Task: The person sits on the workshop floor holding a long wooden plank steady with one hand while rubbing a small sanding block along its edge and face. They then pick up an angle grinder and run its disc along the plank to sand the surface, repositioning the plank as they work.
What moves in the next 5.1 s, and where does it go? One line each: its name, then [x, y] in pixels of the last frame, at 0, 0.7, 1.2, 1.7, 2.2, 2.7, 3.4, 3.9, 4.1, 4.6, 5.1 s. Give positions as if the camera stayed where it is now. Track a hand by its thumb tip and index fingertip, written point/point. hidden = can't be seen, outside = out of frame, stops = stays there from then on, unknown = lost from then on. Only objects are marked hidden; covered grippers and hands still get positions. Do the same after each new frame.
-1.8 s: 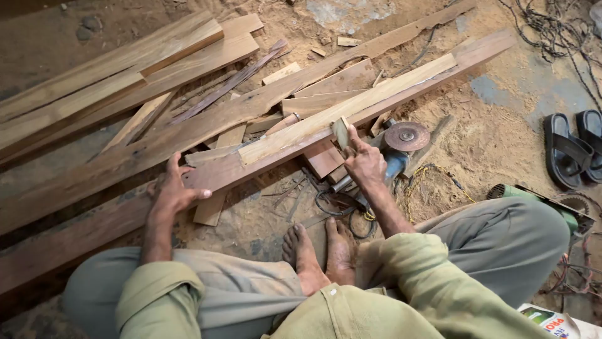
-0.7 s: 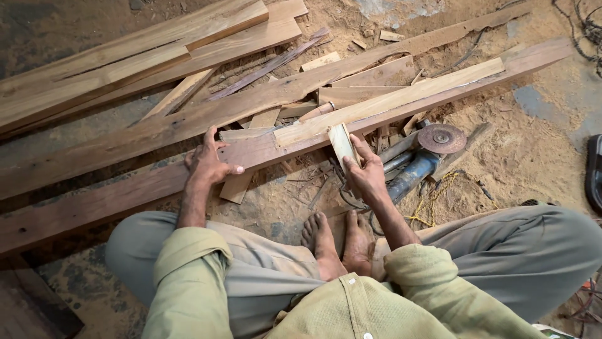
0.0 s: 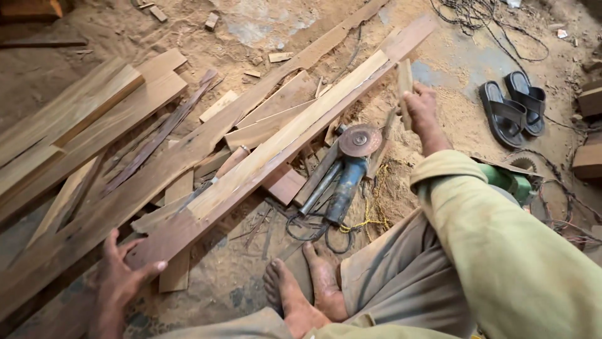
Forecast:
small pale wooden sanding block: [405, 90] [401, 83] [395, 84] [405, 79] [405, 90] [411, 74] [392, 82] [383, 88] [391, 74] [393, 77] [394, 79]
left hand: [164, 266]/[112, 232] [160, 269]/[109, 249] [162, 269]/[107, 249] [160, 273]/[106, 252] [161, 273]/[103, 252] [160, 272]/[104, 253] [163, 270]/[103, 247] [160, 271]/[106, 243] [167, 271]/[108, 244] [164, 270]/[104, 248] [159, 269]/[103, 248]
right hand: [402, 92]/[404, 79] [403, 88]/[402, 79] [401, 100]/[395, 86] [411, 91]/[403, 81] [412, 88]/[406, 81] [418, 72]/[417, 72] [400, 101]/[391, 84] [394, 105]/[384, 90] [402, 93]/[390, 83] [403, 97]/[393, 82] [402, 98]/[392, 83]

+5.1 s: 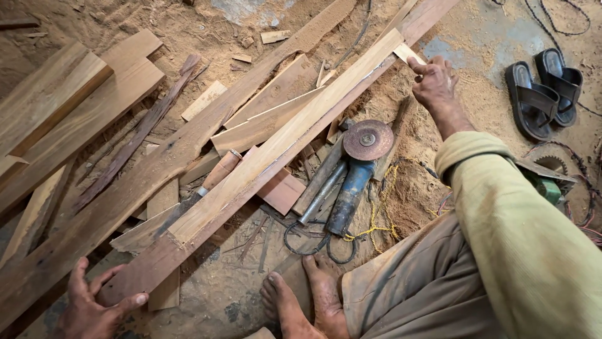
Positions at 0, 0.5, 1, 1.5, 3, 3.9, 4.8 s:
small pale wooden sanding block: [411, 58] [412, 57] [396, 72] [414, 58] [398, 89] [309, 149] [346, 137]
left hand: [143, 288]/[80, 265] [146, 290]/[83, 265] [148, 287]/[85, 258] [149, 290]/[84, 262] [154, 278]/[86, 247] stops
right hand: [419, 83]/[408, 64] [416, 82]/[410, 64] [410, 94]/[398, 78] [416, 73]/[412, 58] [401, 87]/[399, 72] [321, 161]/[312, 140] [344, 133]/[343, 110]

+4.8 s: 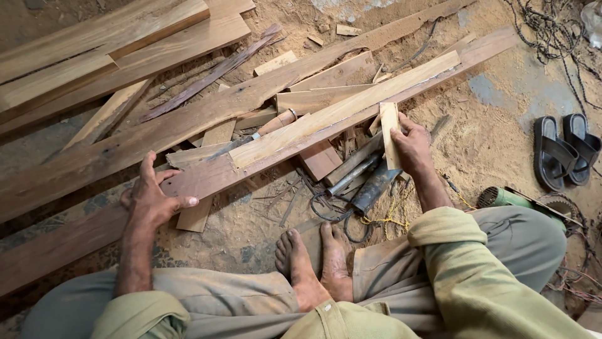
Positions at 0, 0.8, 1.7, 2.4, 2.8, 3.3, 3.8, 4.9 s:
small pale wooden sanding block: [391, 135] [401, 114] [397, 115] [330, 148] [296, 165] [320, 158] [309, 156] [289, 164]
right hand: [392, 130]/[396, 111] [399, 128]/[398, 118] [397, 132]/[404, 108] [336, 164]/[331, 144] [309, 174]/[295, 163] [320, 176]/[324, 142] [318, 169]/[309, 154] [306, 180]/[293, 146]

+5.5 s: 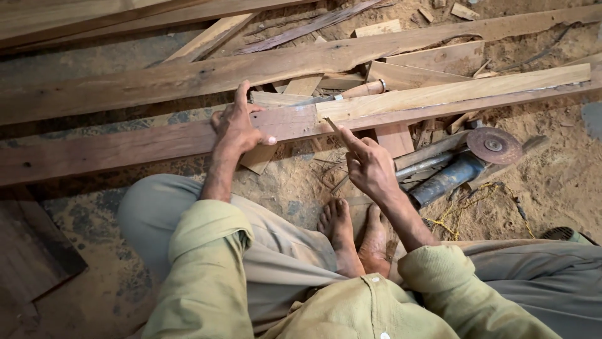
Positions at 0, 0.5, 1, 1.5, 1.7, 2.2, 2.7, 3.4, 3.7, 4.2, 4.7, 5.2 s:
small pale wooden sanding block: [339, 134] [330, 138] [333, 140] [344, 155] [348, 153] [345, 131] [336, 136] [334, 137] [353, 149] [372, 153] stops
left hand: [274, 140]/[242, 78] [275, 141]/[242, 79] [276, 140]/[241, 79] [275, 141]/[240, 80] [274, 142]/[238, 80] [275, 141]/[240, 81] [278, 134]/[245, 81] [311, 125]/[284, 81] [310, 123]/[277, 81] [313, 124]/[281, 79] [298, 121]/[281, 74] [302, 124]/[276, 71]
right hand: [351, 154]/[341, 126] [351, 160]/[325, 137] [353, 162]/[331, 135] [341, 145]/[335, 147] [343, 145]/[344, 150] [357, 139]/[354, 126] [351, 146]/[328, 139] [352, 153]/[329, 139] [369, 174]/[353, 151] [370, 170]/[372, 144] stops

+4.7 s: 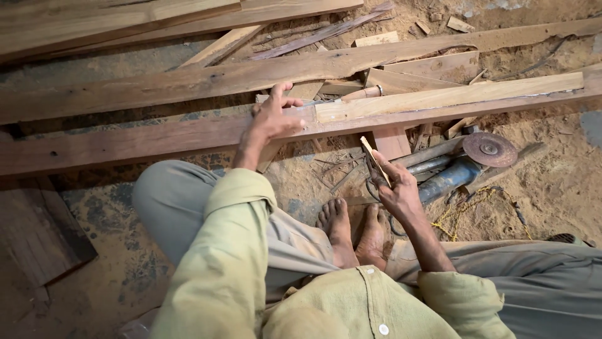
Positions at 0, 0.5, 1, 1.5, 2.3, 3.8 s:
left hand: [304, 127]/[288, 82] [308, 130]/[284, 80] [320, 128]/[283, 91] [301, 128]/[285, 89] stops

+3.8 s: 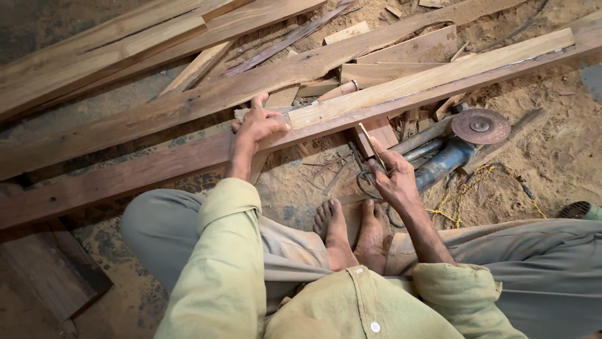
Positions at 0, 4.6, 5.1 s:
small pale wooden sanding block: [371, 147] [489, 144] [490, 144]
right hand: [371, 163]/[373, 137] [493, 138]/[485, 134] [485, 144]/[485, 144]

